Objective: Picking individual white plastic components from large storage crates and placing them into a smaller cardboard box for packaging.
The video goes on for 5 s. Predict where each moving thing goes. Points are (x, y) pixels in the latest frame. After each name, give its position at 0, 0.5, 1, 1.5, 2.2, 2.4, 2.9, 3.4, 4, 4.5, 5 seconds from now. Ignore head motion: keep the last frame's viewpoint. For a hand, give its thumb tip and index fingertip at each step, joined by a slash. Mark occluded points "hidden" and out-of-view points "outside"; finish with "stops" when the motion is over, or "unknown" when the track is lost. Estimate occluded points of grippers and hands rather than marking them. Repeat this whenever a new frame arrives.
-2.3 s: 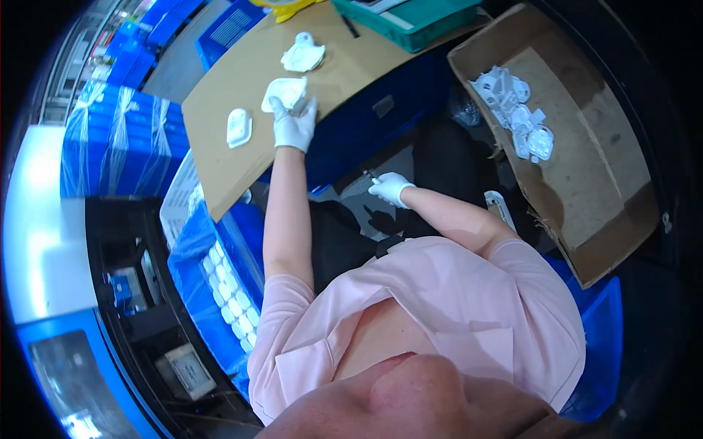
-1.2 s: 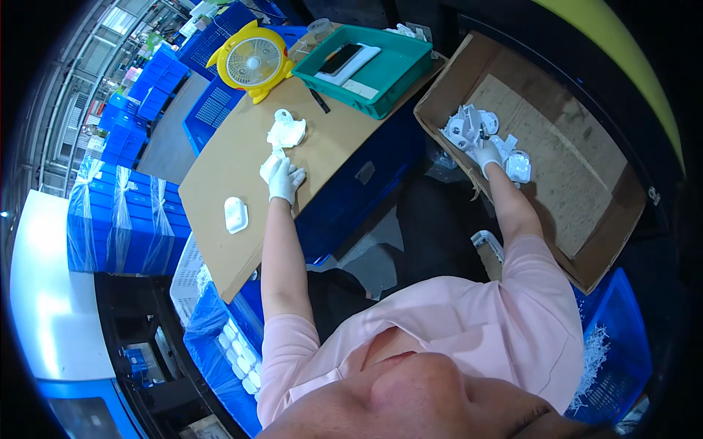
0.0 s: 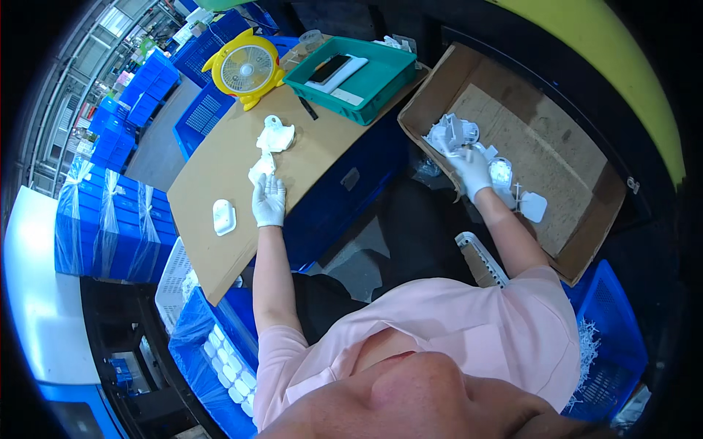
small metal cutting pliers: (402, 196) (345, 244) (364, 250) (359, 243) (357, 259) stops
white molded plastic component: (451, 134) (335, 249) (340, 245) (328, 244) (336, 244) (336, 245) (337, 247) stops
left hand: (255, 183)/(264, 174) (334, 249)/(330, 235) (334, 241)/(336, 233) (320, 242)/(323, 231) (338, 246)/(336, 230) (339, 246)/(336, 230) (341, 246)/(336, 229) (347, 250)/(342, 231) (347, 249)/(342, 231) (344, 247)/(339, 229) (348, 250)/(344, 233)
right hand: (447, 157)/(455, 154) (347, 264)/(348, 253) (362, 230)/(353, 246) (366, 263)/(363, 240) (370, 268)/(360, 255) (370, 269)/(360, 255) (370, 270)/(361, 255) (370, 271)/(362, 258) (371, 269)/(363, 257) (368, 268)/(361, 255) (371, 266)/(367, 262)

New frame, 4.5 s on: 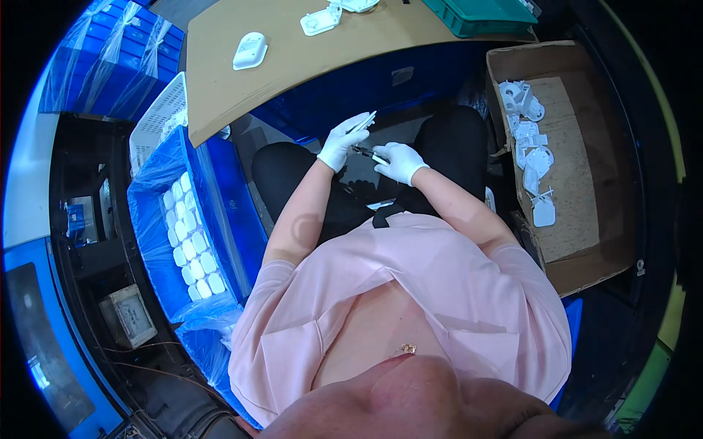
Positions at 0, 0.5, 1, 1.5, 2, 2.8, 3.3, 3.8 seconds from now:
small metal cutting pliers: (370, 155) (370, 159) (374, 146) (390, 152) (373, 157) (404, 103) (517, 108) (514, 96)
white molded plastic component: (359, 128) (363, 132) (343, 120) (341, 114) (311, 41) (336, 4) stops
left hand: (367, 133)/(367, 114) (370, 138)/(370, 120) (336, 115)/(349, 104) (323, 111)/(344, 100) (308, 37)/(314, 39) (320, 11)/(327, 19) (301, 14)/(314, 16) (303, 15)/(314, 17)
right hand: (378, 166)/(376, 150) (381, 166)/(378, 160) (376, 158)/(375, 146) (382, 133)/(378, 149) (376, 132)/(366, 150) (403, 134)/(400, 104) (506, 117)/(523, 102) (505, 106)/(516, 98)

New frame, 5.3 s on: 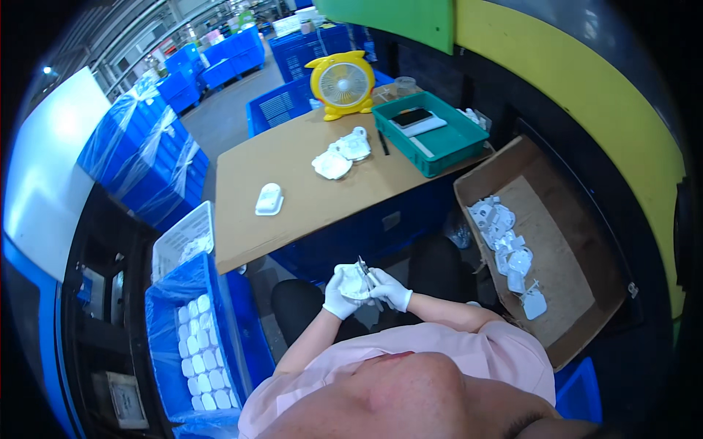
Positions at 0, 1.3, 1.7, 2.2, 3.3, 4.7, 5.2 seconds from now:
small metal cutting pliers: (366, 273) (368, 291) (368, 298) (367, 300) (370, 305) (373, 277) (368, 277)
white molded plastic component: (353, 281) (343, 275) (344, 275) (348, 278) (353, 283) (323, 210) (327, 185)
left hand: (340, 267)/(362, 263) (339, 267)/(344, 253) (342, 268)/(346, 254) (353, 273)/(354, 260) (363, 280)/(363, 266) (311, 209)/(309, 204) (320, 178)/(302, 182)
right hand: (370, 292)/(365, 277) (379, 301)/(368, 284) (380, 306)/(366, 291) (381, 308)/(367, 295) (382, 308)/(369, 301) (378, 290)/(374, 283) (375, 290)/(372, 285)

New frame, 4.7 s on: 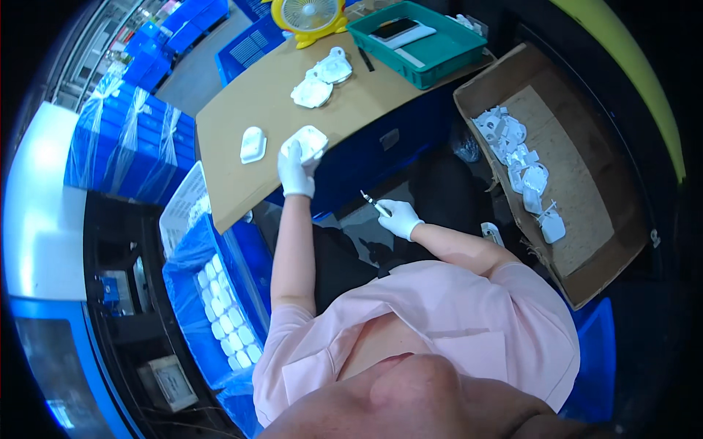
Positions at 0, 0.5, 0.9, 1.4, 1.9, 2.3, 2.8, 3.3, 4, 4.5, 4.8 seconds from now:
small metal cutting pliers: (375, 204) (369, 205) (458, 134) (486, 128) (490, 135) (444, 126) (361, 215) (369, 217) (368, 227) stops
white molded plastic component: (305, 144) (307, 116) (306, 111) (303, 114) (307, 112) (302, 115) stops
white molded plastic component: hidden hidden hidden (481, 122) (490, 122) (419, 130) (344, 215) (343, 208) (339, 208) (346, 210) (349, 211)
left hand: (295, 144)/(292, 139) (300, 109)/(283, 117) (302, 102)/(290, 109) (300, 105)/(291, 114) (306, 104)/(283, 110) (311, 144)/(288, 136) (328, 202)/(338, 197) (337, 196)/(336, 189) (336, 200)/(336, 187) (348, 205)/(347, 193) (353, 207)/(352, 194)
right hand: (382, 217)/(377, 210) (379, 218)/(374, 213) (456, 154)/(464, 134) (484, 144)/(489, 136) (488, 143)/(493, 134) (442, 149)/(446, 128) (362, 229)/(357, 213) (378, 232)/(368, 217) (382, 236)/(368, 222) (382, 235)/(368, 225) (384, 235)/(371, 227)

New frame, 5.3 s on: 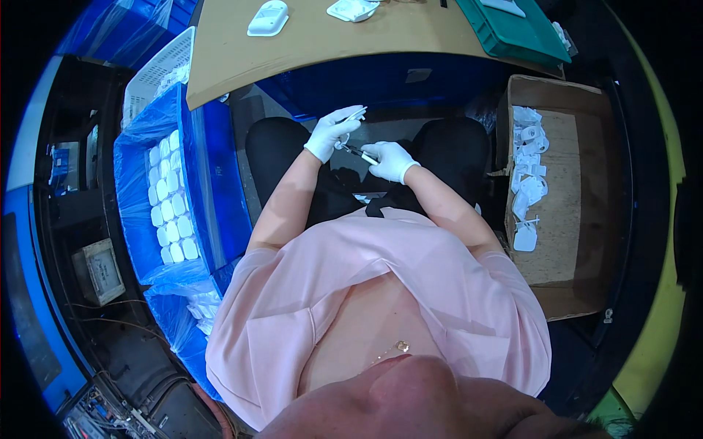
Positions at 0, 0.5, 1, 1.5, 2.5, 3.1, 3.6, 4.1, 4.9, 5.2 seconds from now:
small metal cutting pliers: (361, 155) (361, 154) (361, 157) (362, 159) (373, 141) (354, 147) (457, 125) (523, 118) (519, 130) (547, 135)
white molded plastic component: (349, 124) (351, 125) (354, 127) (356, 130) (328, 22) (357, 1) stops
left hand: (357, 124)/(361, 109) (358, 125)/(362, 110) (362, 129)/(363, 114) (365, 132)/(366, 117) (321, 20)/(308, 17) (354, 8)/(325, 2) outside (346, 2)/outside (361, 97)/(349, 71) (374, 154)/(369, 143)
right hand: (373, 167)/(365, 151) (372, 168)/(363, 152) (374, 169)/(367, 163) (375, 166)/(371, 164) (364, 146)/(366, 149) (375, 113)/(346, 133) (523, 128)/(526, 121) (511, 126)/(525, 125) (514, 134)/(518, 133) (540, 129)/(543, 130)

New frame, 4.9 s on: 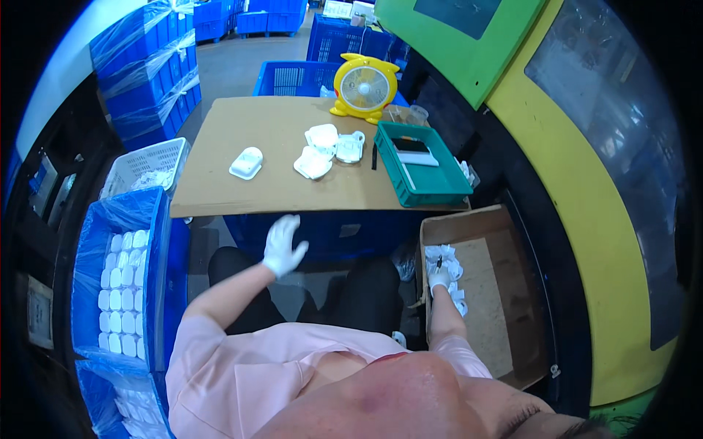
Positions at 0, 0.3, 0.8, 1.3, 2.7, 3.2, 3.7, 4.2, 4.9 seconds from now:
small metal cutting pliers: (438, 264) (460, 260) (317, 273) (314, 285) (308, 292) (306, 292) (306, 293) (308, 288) (319, 282)
white molded plastic component: (439, 257) (441, 258) (313, 261) (304, 270) (303, 268) (302, 269) (303, 271) (292, 261) (293, 256)
left hand: (304, 244)/(298, 221) (310, 295)/(306, 286) (302, 247)/(324, 266) (301, 254)/(314, 260) (309, 272)/(315, 257) (312, 273)/(315, 257) (313, 276)/(315, 260) (295, 247)/(299, 240) (290, 245)/(303, 246)
right hand: (433, 270)/(438, 268) (453, 257)/(456, 258) (312, 282)/(313, 266) (314, 296)/(312, 279) (316, 300)/(310, 289) (316, 297)/(310, 291) (312, 297)/(310, 294) (309, 296)/(309, 288) (313, 290)/(318, 281)

